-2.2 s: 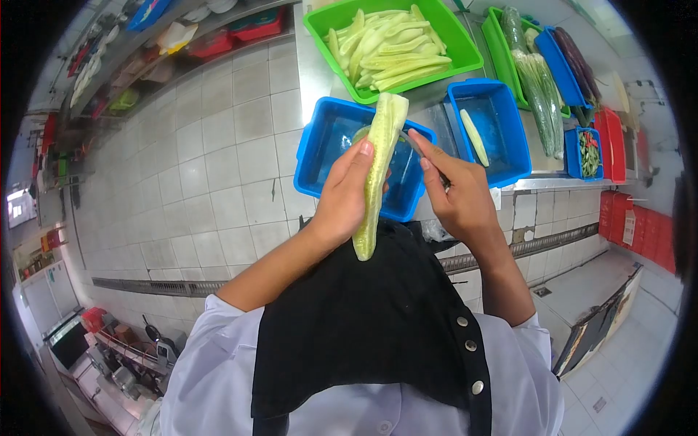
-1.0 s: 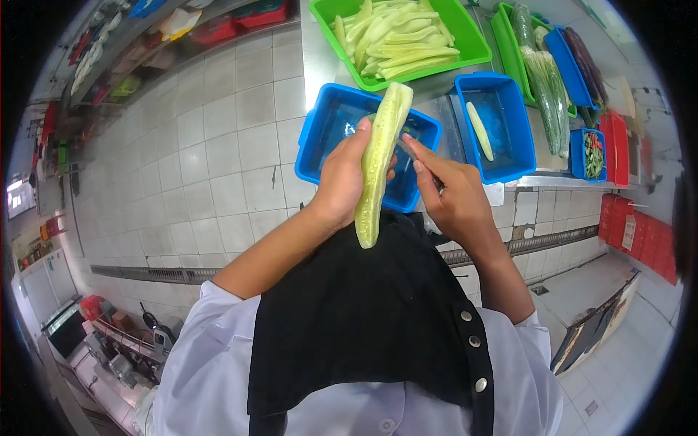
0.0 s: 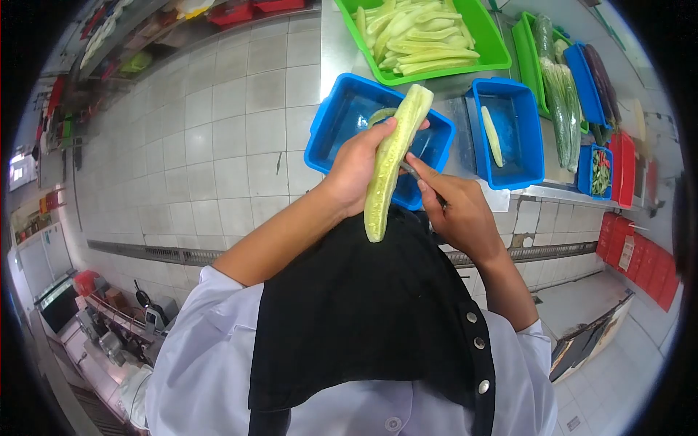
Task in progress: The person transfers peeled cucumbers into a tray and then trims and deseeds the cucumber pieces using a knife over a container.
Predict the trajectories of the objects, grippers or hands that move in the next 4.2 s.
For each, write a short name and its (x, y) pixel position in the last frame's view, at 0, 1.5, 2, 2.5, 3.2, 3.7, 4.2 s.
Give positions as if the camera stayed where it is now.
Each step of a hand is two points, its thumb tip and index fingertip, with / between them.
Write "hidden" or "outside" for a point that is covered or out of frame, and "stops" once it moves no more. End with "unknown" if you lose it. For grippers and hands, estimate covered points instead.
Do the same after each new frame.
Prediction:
small knife with white handle: (418, 177) (401, 212) (389, 206) (385, 197) (420, 180) (429, 158) (413, 119)
long peeled cucumber half: (390, 161) (389, 162) (383, 155) (382, 139) (372, 117) (359, 122) (334, 150)
cucumber seed core strip: hidden hidden hidden hidden hidden (355, 159) (369, 125)
left hand: (393, 119)/(423, 124) (394, 117)/(424, 129) (385, 112)/(415, 121) (384, 100)/(413, 109) (376, 90)/(387, 93) (367, 121)/(356, 113) (366, 130)/(357, 138)
right hand: (423, 189)/(410, 158) (409, 219)/(392, 197) (402, 214)/(384, 197) (395, 204)/(381, 189) (424, 189)/(419, 180) (427, 172)/(431, 170) (400, 126)/(404, 118)

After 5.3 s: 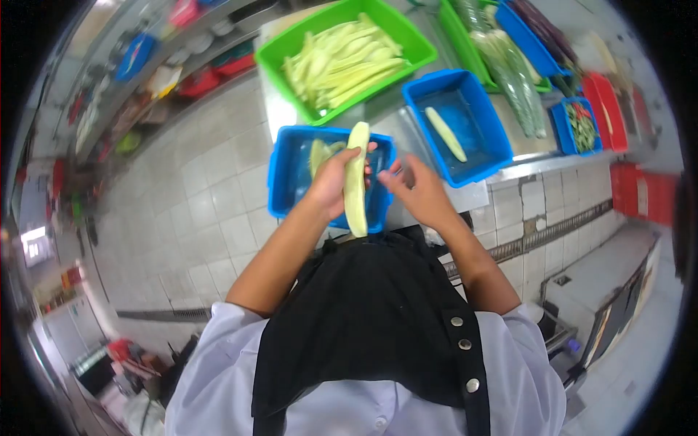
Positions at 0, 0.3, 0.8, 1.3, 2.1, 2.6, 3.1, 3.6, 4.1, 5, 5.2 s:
small knife with white handle: (395, 172) (468, 171) (500, 168) (474, 202) (389, 163) (368, 158) (356, 173) (355, 184) (360, 190) (355, 202) (357, 197)
long peeled cucumber half: (356, 180) (429, 158) (467, 121) stops
tapered peeled cucumber half: hidden hidden hidden hidden (336, 191) (341, 226) (320, 238) stops
left hand: (357, 143)/(378, 148) (419, 132)/(421, 131) (348, 71)/(343, 65) (387, 64)/(377, 62) (313, 147)/(338, 145) (339, 184)/(357, 164) (326, 196)/(352, 177) (324, 200)/(348, 180) (330, 198)/(353, 182) (323, 188)/(344, 176) (309, 175)/(345, 173)
right hand: (383, 178)/(394, 175) (444, 171)/(441, 168) (494, 160)/(491, 152) (475, 199)/(463, 177) (397, 169)/(393, 180) (388, 164)/(363, 146) (379, 183)/(352, 162) (375, 196)/(351, 173) (375, 201)/(352, 177) (369, 213)/(350, 189) (373, 208)/(351, 185)

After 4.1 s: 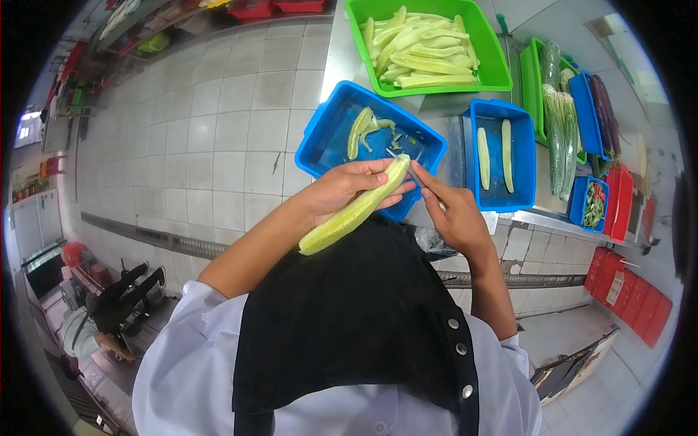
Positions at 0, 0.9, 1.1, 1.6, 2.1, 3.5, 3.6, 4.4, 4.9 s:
small knife with white handle: (417, 178) (409, 188) (412, 183) (407, 179) (405, 183) (407, 177) (407, 183) (403, 187) (405, 195)
tapered peeled cucumber half: (358, 209) (357, 204) (358, 204) (353, 202) (352, 200) (370, 177) (372, 178) (372, 181) (373, 186)
left hand: (390, 174)/(407, 167) (387, 161)/(401, 158) (378, 142)/(408, 156) (398, 146)/(406, 150) (396, 142)/(403, 148) (362, 177)/(381, 164) (363, 179)/(381, 165) (367, 180)/(385, 170) (367, 181)/(384, 173)
right hand: (426, 195)/(415, 163) (418, 204)/(410, 174) (422, 200)/(412, 170) (416, 196)/(406, 167) (412, 199)/(401, 167) (412, 191)/(408, 170) (412, 196)/(407, 176) (408, 201)/(407, 182) (410, 209)/(407, 190)

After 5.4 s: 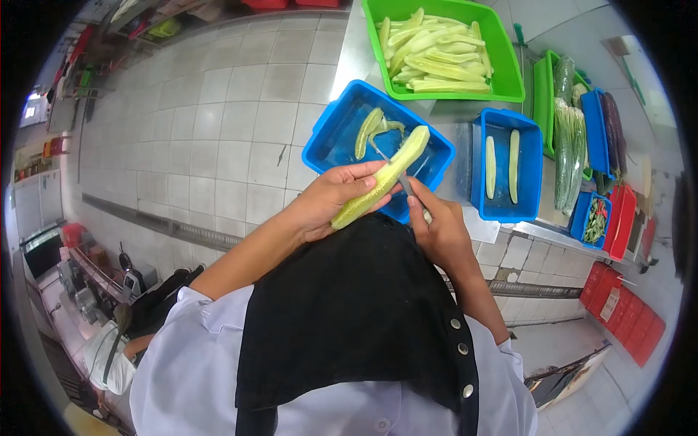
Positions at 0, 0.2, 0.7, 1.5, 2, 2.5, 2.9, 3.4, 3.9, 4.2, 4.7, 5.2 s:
small knife with white handle: (409, 190) (406, 193) (398, 197) (392, 200) (395, 203) (393, 204) (392, 203) (384, 210) (387, 208) (403, 196) (387, 214) (382, 214)
tapered peeled cucumber half: (384, 180) (384, 177) (383, 170) (379, 168) (384, 163) (386, 155) (385, 159) (383, 153) (384, 153) (388, 148) (387, 151) (383, 152)
left hand: (378, 179)/(392, 169) (379, 174)/(391, 164) (378, 165)/(393, 158) (354, 137)/(385, 153) (387, 157)/(396, 145) (381, 147)/(393, 139) (356, 120)/(401, 139) (335, 110)/(396, 136) (371, 127)/(403, 134) (382, 130)/(408, 134) stops
right hand: (411, 203)/(410, 182) (410, 203)/(408, 178) (403, 212)/(400, 183) (398, 215)/(393, 186) (399, 215)/(393, 189) (396, 216)/(391, 190) (397, 214)/(392, 188) (387, 220)/(379, 195) (390, 218)/(383, 196) (406, 209)/(402, 183) (392, 222)/(387, 200) (388, 225)/(380, 204)

